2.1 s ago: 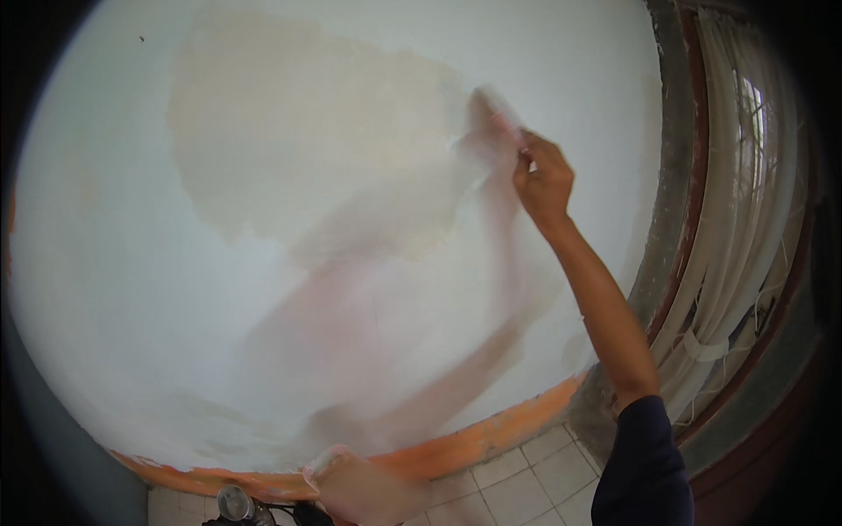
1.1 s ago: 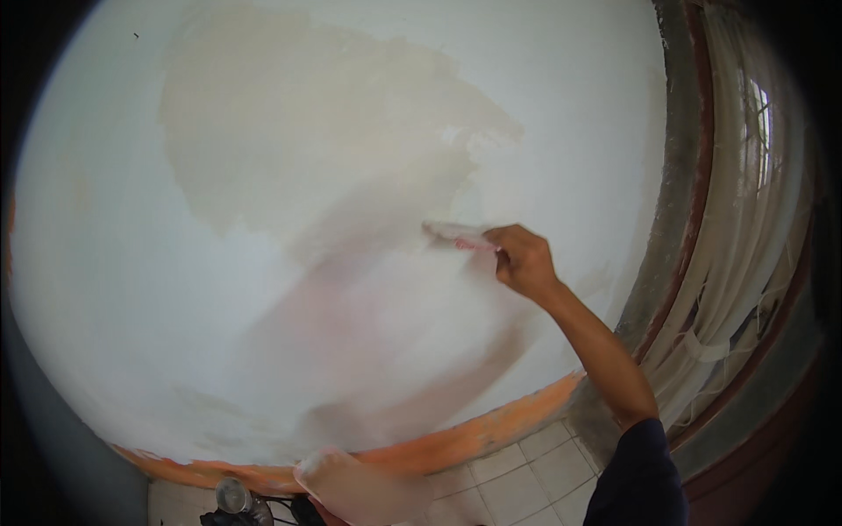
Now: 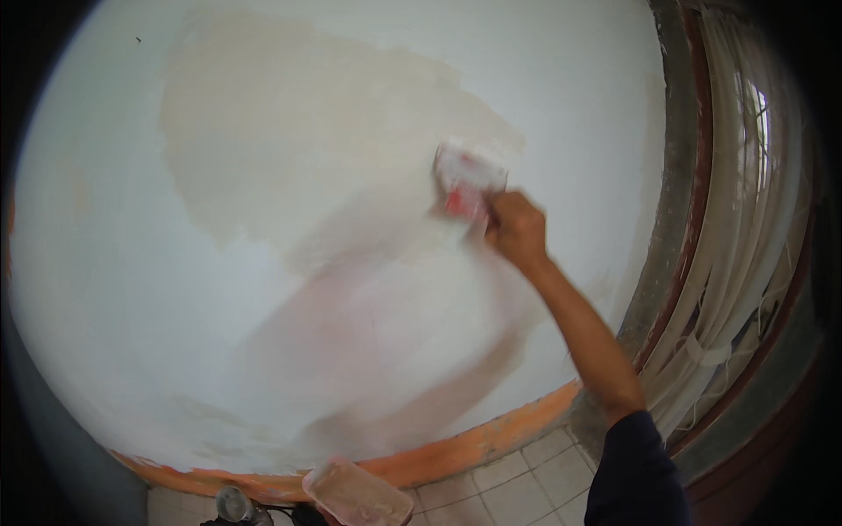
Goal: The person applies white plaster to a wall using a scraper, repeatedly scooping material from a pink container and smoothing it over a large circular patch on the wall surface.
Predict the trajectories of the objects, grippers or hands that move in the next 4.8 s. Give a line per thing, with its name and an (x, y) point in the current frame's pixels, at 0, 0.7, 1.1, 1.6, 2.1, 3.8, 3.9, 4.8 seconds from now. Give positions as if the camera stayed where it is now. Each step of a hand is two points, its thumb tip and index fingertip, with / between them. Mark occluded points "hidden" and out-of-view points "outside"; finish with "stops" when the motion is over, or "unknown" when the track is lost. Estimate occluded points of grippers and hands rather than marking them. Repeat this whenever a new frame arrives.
red plastic scraper: (468, 180) (440, 245) (450, 344) (447, 420) (421, 470) (433, 474) (432, 474) (431, 481)
pink plastic plaster container: (358, 494) (348, 501) (363, 497) (403, 494) (413, 500) (418, 499) (418, 497) (437, 502)
left hand: (314, 494)/(337, 472) (313, 498)/(334, 476) (320, 498)/(341, 473) (349, 491)/(381, 465) (359, 499)/(388, 472) (375, 499)/(392, 473) (375, 497)/(392, 472) (383, 502)/(417, 477)
right hand: (496, 212)/(487, 196) (459, 274)/(452, 255) (461, 361)/(454, 353) (467, 424)/(462, 410) (436, 467)/(432, 453) (444, 481)/(446, 471) (444, 481)/(446, 471) (441, 493)/(444, 481)

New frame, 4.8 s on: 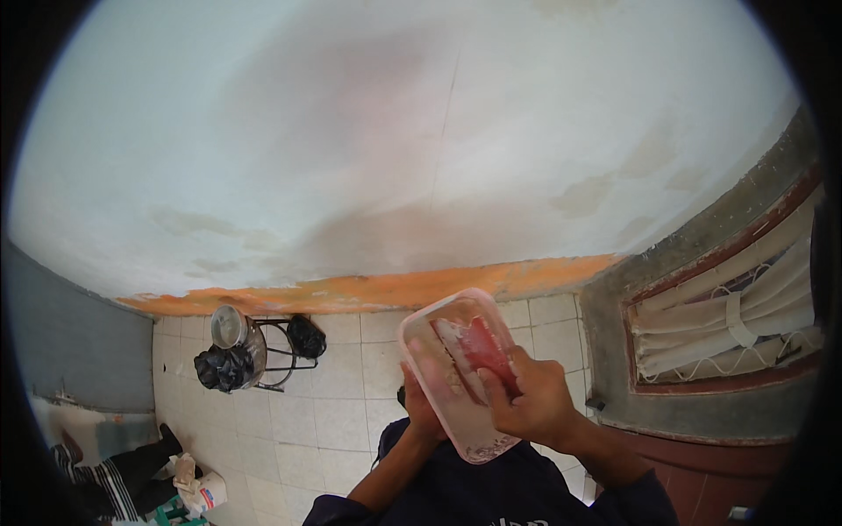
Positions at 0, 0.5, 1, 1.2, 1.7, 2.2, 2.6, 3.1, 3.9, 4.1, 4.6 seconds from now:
red plastic scraper: (475, 356) (493, 351) (494, 356) (491, 352) (489, 353) (487, 358) (497, 365) (490, 366) (491, 363) (466, 397) (441, 401)
pink plastic plaster container: (463, 376) (461, 372) (485, 378) (485, 381) (485, 384) (481, 390) (456, 372) (455, 369) (460, 382) (464, 377) (469, 372)
left hand: (394, 364)/(444, 331) (387, 355)/(440, 321) (425, 345)/(470, 332) (426, 348)/(473, 336) (421, 352)/(466, 340) (417, 357)/(462, 342) (392, 353)/(437, 328) (388, 361)/(434, 328) (395, 370)/(439, 340) (393, 369)/(434, 340) (399, 376)/(436, 353)
right hand: (483, 377)/(493, 361) (508, 374)/(515, 359) (511, 373)/(530, 365) (506, 366)/(526, 359) (506, 368)/(527, 364) (484, 380)/(502, 377) (506, 382)/(524, 382) (494, 383)/(510, 387) (493, 383)/(509, 387) (472, 419)/(481, 407) (459, 426)/(462, 402)

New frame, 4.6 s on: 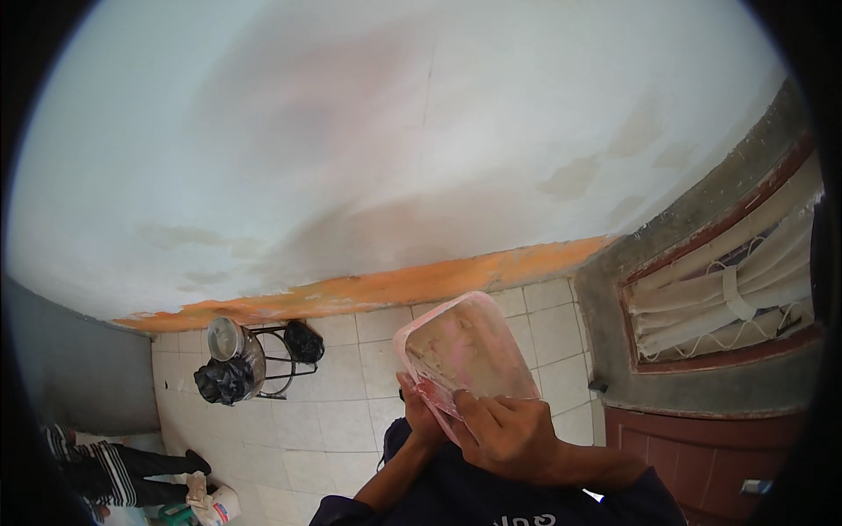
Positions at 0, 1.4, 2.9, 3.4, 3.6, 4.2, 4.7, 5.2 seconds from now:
red plastic scraper: (441, 398) (519, 363) (570, 350) (516, 354) (509, 334) (540, 243) (550, 199) (573, 213)
pink plastic plaster container: (467, 366) hidden (459, 380) (440, 363) (433, 352) (422, 336) (428, 333) (436, 334)
right hand: (461, 422)/(462, 398) (533, 376)/(550, 383) (593, 349)/(587, 338) (546, 353)/(536, 327) (527, 360)/(522, 335) (540, 246)/(539, 242) (551, 195)/(545, 198) (580, 225)/(577, 217)

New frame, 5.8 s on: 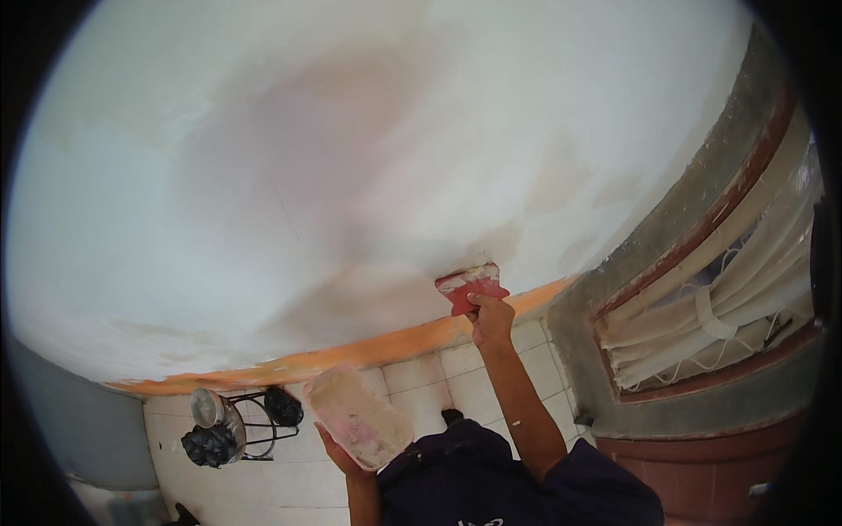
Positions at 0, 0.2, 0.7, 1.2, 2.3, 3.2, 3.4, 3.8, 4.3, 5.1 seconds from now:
red plastic scraper: (471, 287) (473, 273) (492, 307) (450, 261) (409, 277) (428, 291) (478, 296) (466, 264) (466, 303) (446, 299)
pink plastic plaster container: (357, 418) (356, 419) (357, 420) (351, 426) hidden (317, 427) stops
right hand: (471, 292)/(475, 287) (474, 271)/(476, 265) (496, 311)/(495, 307) (441, 262)/(434, 271) (393, 312)/(404, 287) (436, 312)/(438, 303) (470, 316)/(471, 315) (453, 270)/(451, 274) (467, 319)/(464, 320) (449, 318)/(446, 316)

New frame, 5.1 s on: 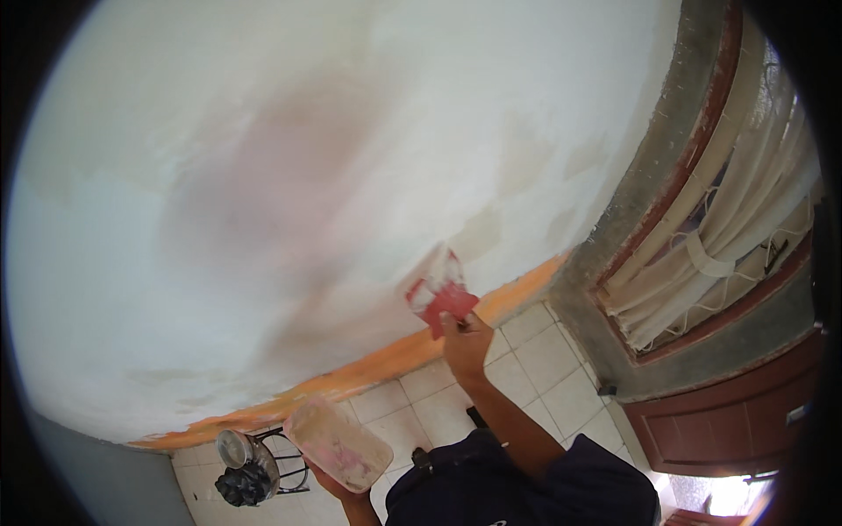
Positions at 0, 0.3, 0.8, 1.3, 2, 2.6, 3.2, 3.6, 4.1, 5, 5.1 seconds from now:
red plastic scraper: (441, 295) (473, 272) (400, 298) (466, 271) (485, 279) (397, 297) (487, 257) (422, 273) (461, 246) (495, 259) (475, 260)
right hand: (447, 312)/(443, 311) (469, 278)/(467, 286) (412, 319)/(416, 305) (464, 282)/(463, 285) (480, 289)/(478, 295) (405, 321)/(410, 313) (485, 270)/(486, 271) (438, 297)/(438, 292) (440, 261)/(450, 251) (491, 275)/(494, 269) (472, 275)/(475, 268)

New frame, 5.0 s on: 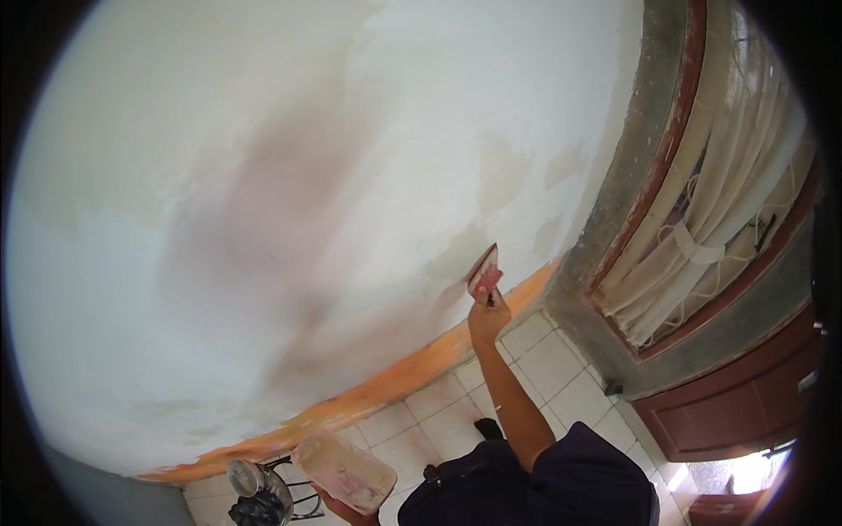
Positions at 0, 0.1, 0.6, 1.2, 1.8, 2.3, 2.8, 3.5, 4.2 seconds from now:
red plastic scraper: (484, 275) (465, 277) (479, 292) (475, 244) (449, 262) (431, 247) (462, 249) (437, 276) (396, 265)
right hand: (482, 290)/(484, 285) (463, 292)/(466, 285) (479, 313)/(478, 312) (466, 259)/(472, 253) (466, 288)/(463, 281) (418, 276)/(426, 263) (455, 273)/(461, 266) (442, 308)/(446, 298) (396, 295)/(400, 289)

